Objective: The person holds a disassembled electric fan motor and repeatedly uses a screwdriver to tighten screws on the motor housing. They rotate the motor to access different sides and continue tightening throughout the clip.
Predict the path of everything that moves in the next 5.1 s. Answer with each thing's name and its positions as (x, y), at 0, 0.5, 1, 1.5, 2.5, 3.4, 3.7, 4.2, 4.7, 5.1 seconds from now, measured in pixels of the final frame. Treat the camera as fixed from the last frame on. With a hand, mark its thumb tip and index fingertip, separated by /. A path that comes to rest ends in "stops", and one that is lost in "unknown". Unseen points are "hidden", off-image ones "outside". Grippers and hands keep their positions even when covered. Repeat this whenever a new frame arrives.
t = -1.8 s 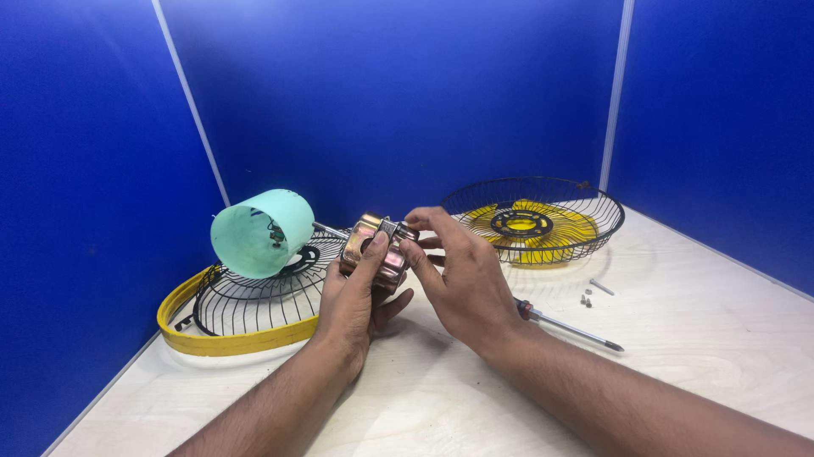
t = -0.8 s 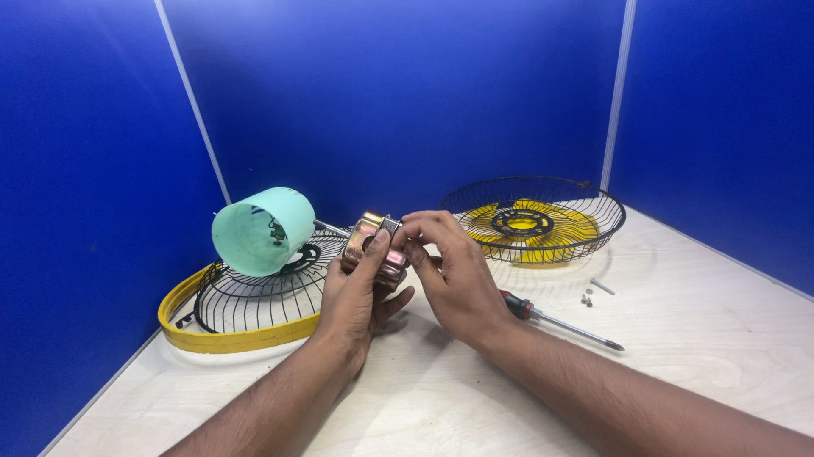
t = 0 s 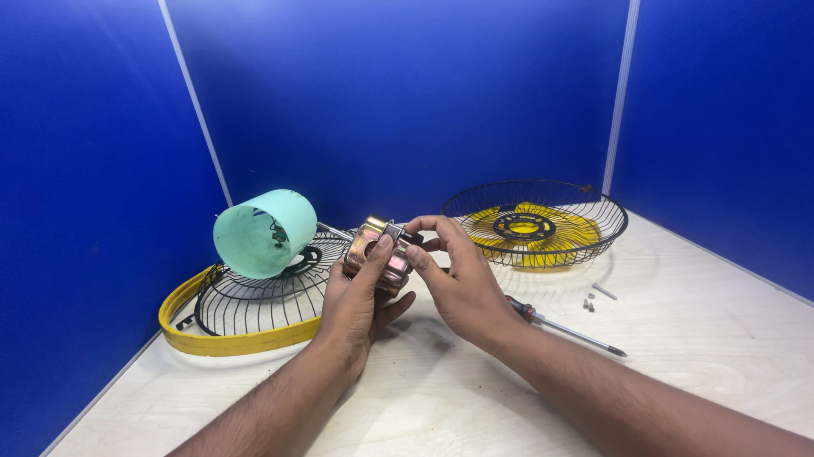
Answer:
metal fan motor: (380, 254) (383, 253) (391, 252) (395, 250) (399, 257) (397, 255) (414, 258) (406, 287) (414, 289) (415, 286)
screwdriver with red and black handle: (539, 317) (539, 317) (539, 317) (539, 317) (539, 317) hidden hidden hidden (538, 333) (492, 241)
left hand: (386, 240)/(377, 252) (388, 237)/(378, 249) (403, 242)/(377, 248) (411, 245)/(382, 245) (413, 249)/(384, 254) (413, 247)/(383, 251) (414, 252)/(402, 243) (435, 300)/(381, 261) (414, 274)/(376, 265) (428, 276)/(381, 271)
right hand: (405, 250)/(405, 232) (409, 245)/(410, 228) (427, 240)/(430, 243) (440, 221)/(443, 233) (437, 237)/(434, 240) (426, 242)/(432, 235) (437, 255)/(432, 248) (464, 272)/(454, 256) (500, 300)/(488, 276) (495, 192)/(492, 174)

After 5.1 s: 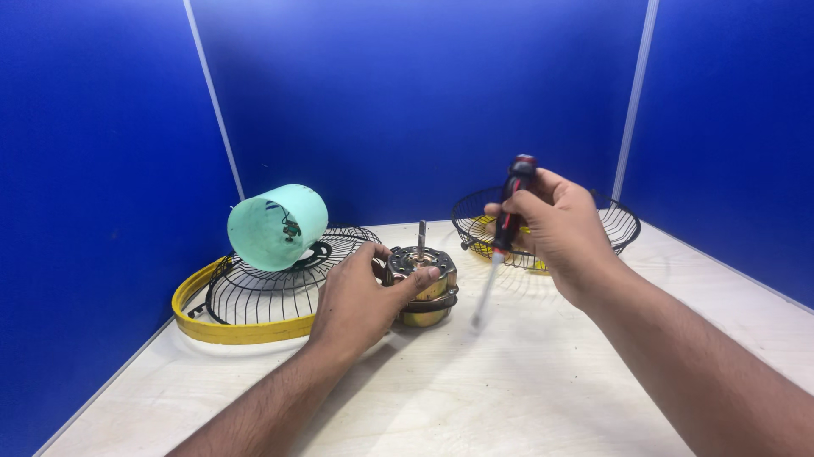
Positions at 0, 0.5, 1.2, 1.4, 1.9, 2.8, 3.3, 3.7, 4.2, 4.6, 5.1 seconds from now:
screwdriver with red and black handle: (502, 241) (502, 214) (496, 212) (496, 213) (494, 213) (462, 208) (454, 207) (466, 204) stops
right hand: (506, 194)/(503, 176) (513, 175)/(527, 151) (507, 174)/(521, 145) (507, 173)/(521, 147) (506, 174)/(517, 148) (462, 165)/(481, 113) (451, 163)/(457, 119) (461, 159)/(479, 113) (470, 160)/(483, 111) (481, 157)/(498, 105) (456, 165)/(481, 107)

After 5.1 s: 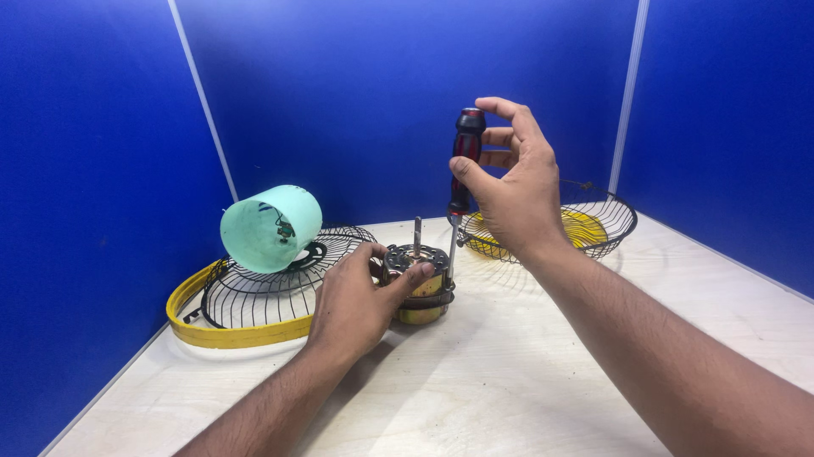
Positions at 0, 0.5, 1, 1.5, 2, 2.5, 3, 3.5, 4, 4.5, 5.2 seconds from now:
right hand: (452, 161)/(476, 102) (453, 166)/(485, 113) (438, 176)/(472, 109) (435, 175)/(472, 104) (437, 181)/(482, 107) (457, 165)/(473, 114) (423, 168)/(439, 147) (459, 172)/(468, 145) (434, 172)/(435, 144) (435, 179)/(469, 153) (437, 186)/(473, 149)

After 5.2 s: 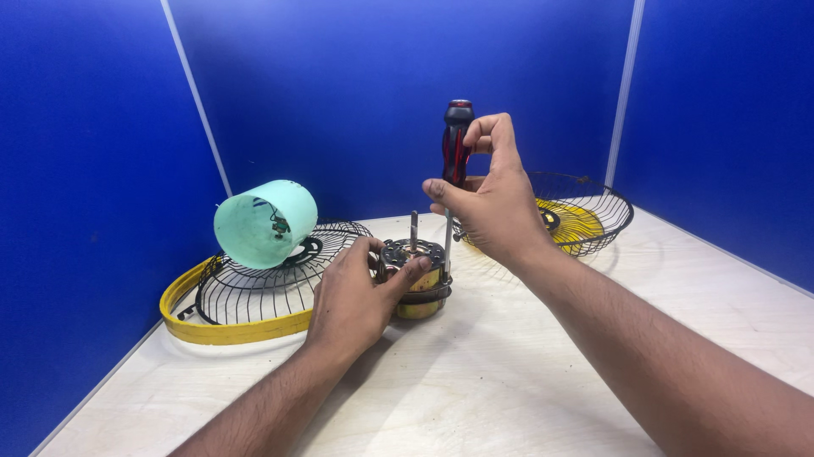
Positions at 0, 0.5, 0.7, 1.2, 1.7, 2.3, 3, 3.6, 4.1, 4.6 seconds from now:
metal fan motor: (415, 278) (415, 275) (415, 275) (415, 276) (414, 275) (415, 273) (410, 268) (416, 271) (398, 255) (402, 255)
screwdriver with red and black handle: (452, 192) (452, 193) (453, 193) (454, 194) (452, 192) (449, 192) (514, 194) (505, 294) (552, 299) (552, 299)
left hand: (429, 264)/(379, 253) (444, 301)/(381, 244) (441, 299)/(385, 249) (442, 299)/(393, 252) (441, 299)/(388, 250) (443, 305)/(396, 256) (435, 283)/(396, 262) (441, 310)/(382, 248) (407, 242)/(400, 263) (417, 243)/(404, 261)
right hand: (432, 179)/(468, 141) (459, 169)/(470, 122) (431, 176)/(458, 134) (463, 169)/(471, 127) (441, 176)/(462, 150) (447, 167)/(460, 114) (514, 184)/(506, 170) (502, 307)/(484, 272) (432, 234)/(432, 224) (436, 229)/(436, 233)

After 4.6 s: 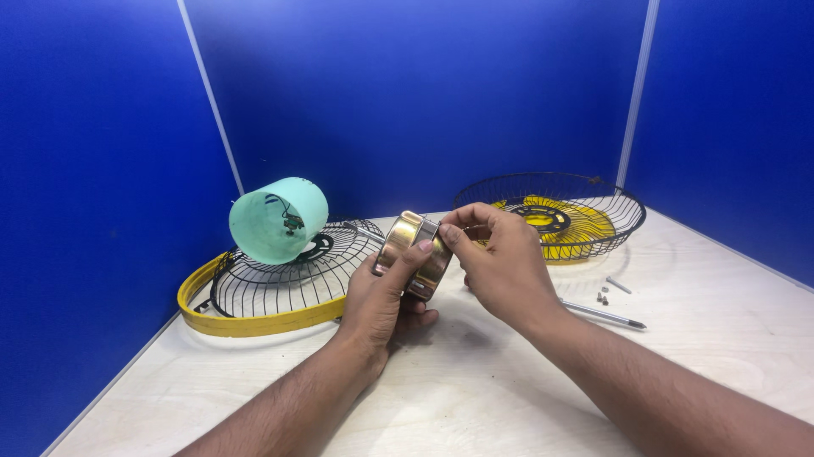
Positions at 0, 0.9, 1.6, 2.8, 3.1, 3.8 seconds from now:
right hand: (447, 230)/(447, 234) (447, 235)/(445, 224) (443, 238)/(435, 220) (438, 242)/(446, 205) (439, 244)/(447, 204) (440, 246)/(433, 230)

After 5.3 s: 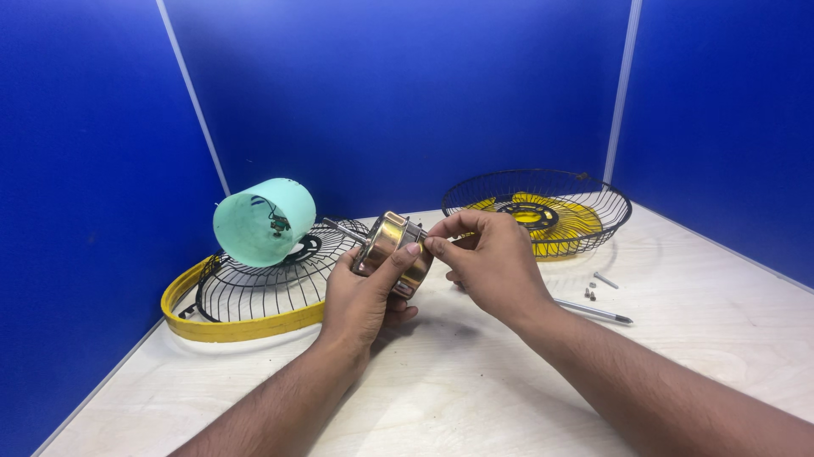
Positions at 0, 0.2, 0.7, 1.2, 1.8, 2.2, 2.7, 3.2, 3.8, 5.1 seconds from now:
left hand: (414, 250)/(382, 258) (413, 247)/(387, 257) (417, 249)/(384, 256) (423, 257)/(386, 257) (436, 271)/(376, 232) (443, 289)/(384, 238) (441, 283)/(379, 236) (442, 294)/(381, 245) stops
right hand: (431, 242)/(432, 244) (426, 242)/(434, 236) (429, 242)/(428, 241) (587, 294)/(586, 292) (515, 218)/(520, 219) (461, 239)/(459, 234) (458, 246)/(453, 254) (438, 255)/(453, 254) (441, 254)/(445, 250) (443, 263)/(444, 258)

